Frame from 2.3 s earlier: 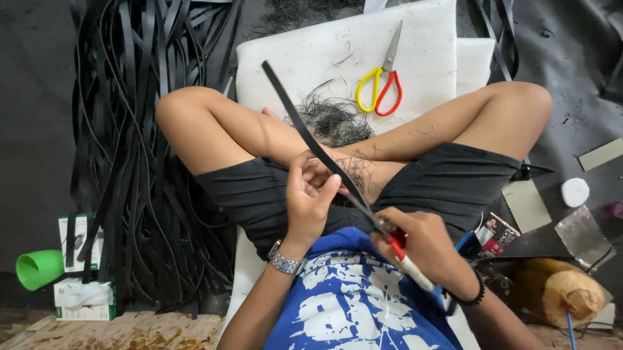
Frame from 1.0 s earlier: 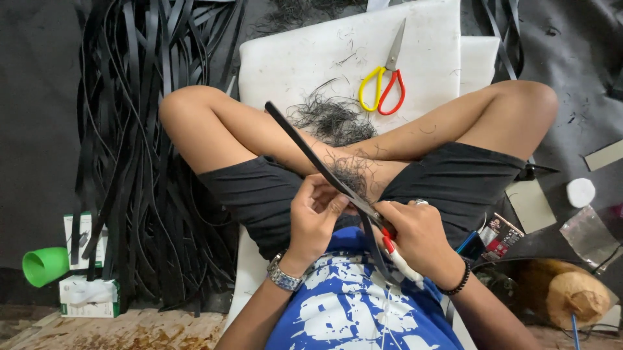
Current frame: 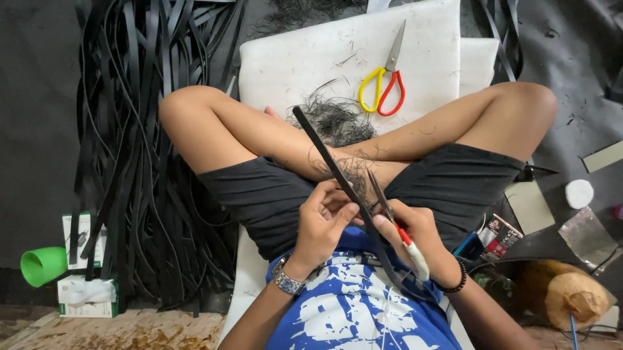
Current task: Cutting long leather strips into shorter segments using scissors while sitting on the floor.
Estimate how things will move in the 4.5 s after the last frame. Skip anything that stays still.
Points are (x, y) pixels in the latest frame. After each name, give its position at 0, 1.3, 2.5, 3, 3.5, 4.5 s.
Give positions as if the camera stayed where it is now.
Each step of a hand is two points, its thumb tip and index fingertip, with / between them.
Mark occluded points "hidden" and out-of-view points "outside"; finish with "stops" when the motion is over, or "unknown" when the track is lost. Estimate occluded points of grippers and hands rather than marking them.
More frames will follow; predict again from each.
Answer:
red and white handled scissors: (397, 227) (379, 223) (389, 234) (378, 223) (380, 221) (443, 195)
long black leather strip: (355, 200) (359, 205) (348, 209) (361, 216) (365, 218) (355, 223)
left hand: (357, 203)/(351, 183) (353, 200)/(332, 166) (319, 177)/(293, 149) (344, 193)/(324, 166) (351, 199)/(336, 171) (318, 190)/(317, 175)
right hand: (376, 218)/(377, 224) (367, 220)/(382, 223) (374, 230)/(378, 219) (372, 222)/(378, 217) (369, 220)/(381, 218) (449, 200)/(456, 181)

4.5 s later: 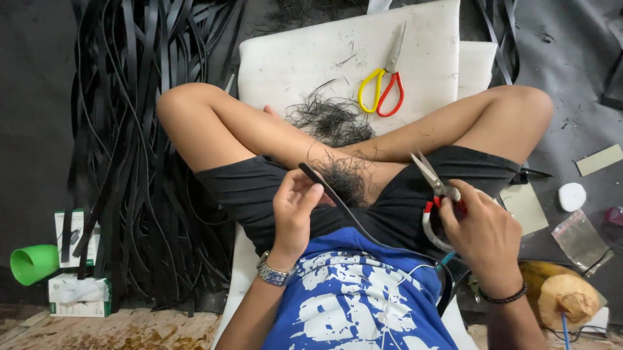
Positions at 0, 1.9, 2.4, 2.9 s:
red and white handled scissors: (443, 196) (335, 215) stops
long black leather strip: (355, 224) (247, 143) (6, 160) hidden
left hand: (319, 190)/(318, 175) (177, 228)/(197, 209) (13, 303)/outside (93, 215)/(89, 207)

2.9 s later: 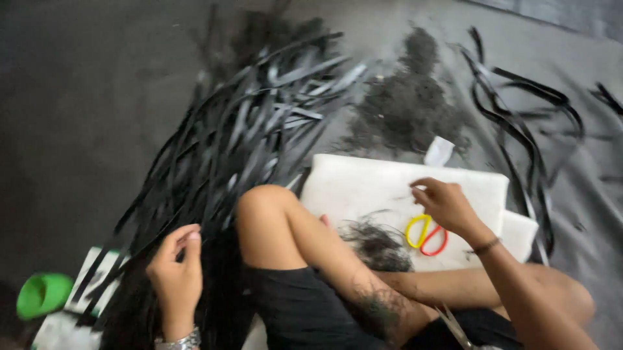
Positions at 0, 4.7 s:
left hand: (195, 239)/(194, 230) (334, 232)/(319, 263)
right hand: (418, 194)/(414, 188) (567, 11)/(597, 5)

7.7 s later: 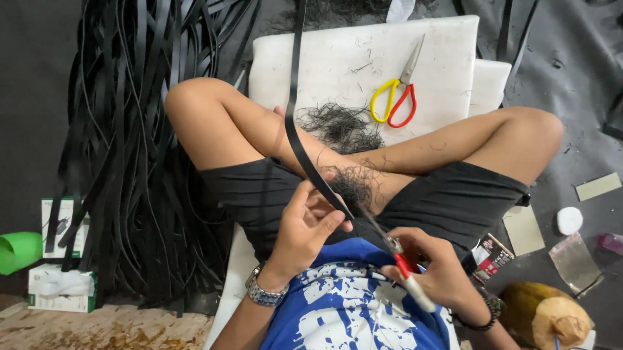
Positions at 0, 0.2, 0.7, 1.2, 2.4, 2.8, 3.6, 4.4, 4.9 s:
red and white handled scissors: (398, 256) (385, 254) (383, 254) (384, 254) (387, 256) (387, 256) (398, 250) (389, 255) (386, 254)
long black leather strip: (291, 131) (291, 136) (296, 137) (300, 134) (315, 132) (317, 132) (329, 135) (327, 138) (326, 142)
left hand: (342, 218)/(336, 175) (342, 217)/(334, 174) (347, 219)/(340, 179) (350, 222)/(342, 179) (361, 231)/(355, 188) (364, 233)/(358, 190) (372, 242)/(371, 196) (351, 217)/(342, 182) (352, 219)/(343, 185)
right hand: (382, 276)/(385, 241) (368, 272)/(381, 240) (364, 270)/(374, 236) (366, 269)/(375, 237) (369, 267)/(380, 233) (369, 266)/(378, 233) (380, 251)/(377, 236) (376, 262)/(375, 241) (376, 258)/(378, 245)

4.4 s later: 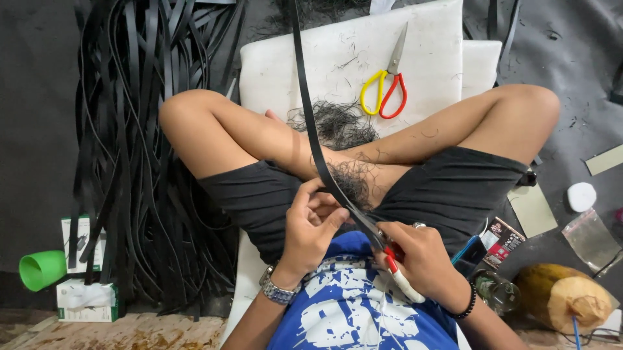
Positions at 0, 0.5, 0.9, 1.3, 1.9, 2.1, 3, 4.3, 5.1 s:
red and white handled scissors: (387, 250) (386, 249) (387, 249) (388, 248) (404, 243) (398, 246) (387, 245) (387, 242) (406, 242)
long black leather strip: (313, 141) (313, 145) (321, 147) (324, 152) (329, 157) (334, 159) (324, 162) (332, 166) (344, 168)
left hand: (345, 215)/(333, 182) (347, 217)/(334, 185) (353, 222)/(342, 191) (355, 225)/(344, 191) (358, 228)/(349, 194) (353, 223)/(349, 189) (349, 213)/(340, 186) (359, 224)/(348, 189) (357, 203)/(349, 177)
right hand: (376, 258)/(373, 237) (376, 254)/(377, 241) (376, 250)/(379, 238) (374, 247)/(378, 237) (384, 239)/(382, 238) (379, 247)/(378, 244) (377, 247)/(379, 239) (372, 239)/(378, 230) (388, 240)/(390, 240)

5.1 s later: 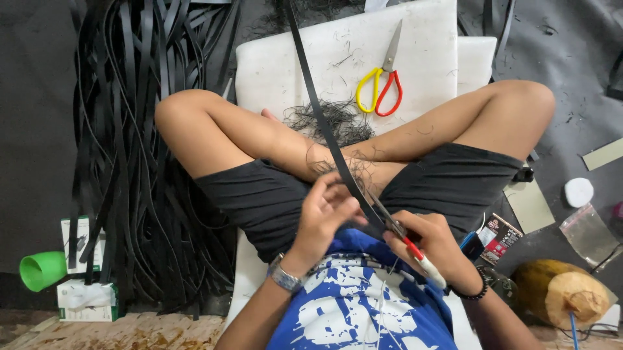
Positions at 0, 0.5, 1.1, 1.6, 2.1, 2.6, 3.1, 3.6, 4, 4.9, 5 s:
red and white handled scissors: (404, 238) (405, 244) (392, 240) (390, 237) (399, 228) (406, 246) (388, 237) (388, 239) (386, 236) (396, 221) (396, 221)
long black leather strip: (341, 165) (316, 163) (324, 167) (329, 168) (338, 168) (315, 168) (324, 171) (322, 171) (328, 173) (318, 172) (329, 173)
left hand: (354, 200)/(346, 174) (341, 197)/(327, 175) (349, 208)/(338, 182) (357, 209)/(341, 185) (359, 204)/(343, 179) (333, 195)/(326, 175) (346, 206)/(338, 188) (344, 207)/(336, 186) (353, 214)/(344, 194) (346, 199)/(333, 183) (355, 202)/(342, 184)
right hand: (386, 236)/(388, 237) (392, 249)/(393, 235) (380, 239)/(386, 236) (379, 234)/(383, 229) (380, 226)/(382, 223) (392, 252)/(396, 242) (382, 239)/(387, 238) (378, 240)/(384, 236) (379, 234)/(384, 230) (380, 219)/(381, 215) (375, 219)/(375, 215)

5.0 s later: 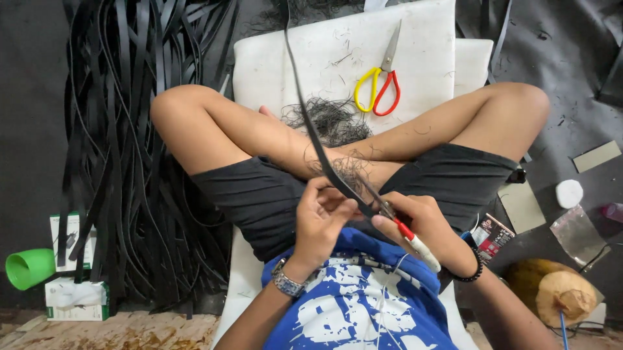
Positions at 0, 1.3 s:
red and white handled scissors: (396, 221) (390, 240)
right hand: (375, 219)/(375, 215) (378, 240)/(385, 232)

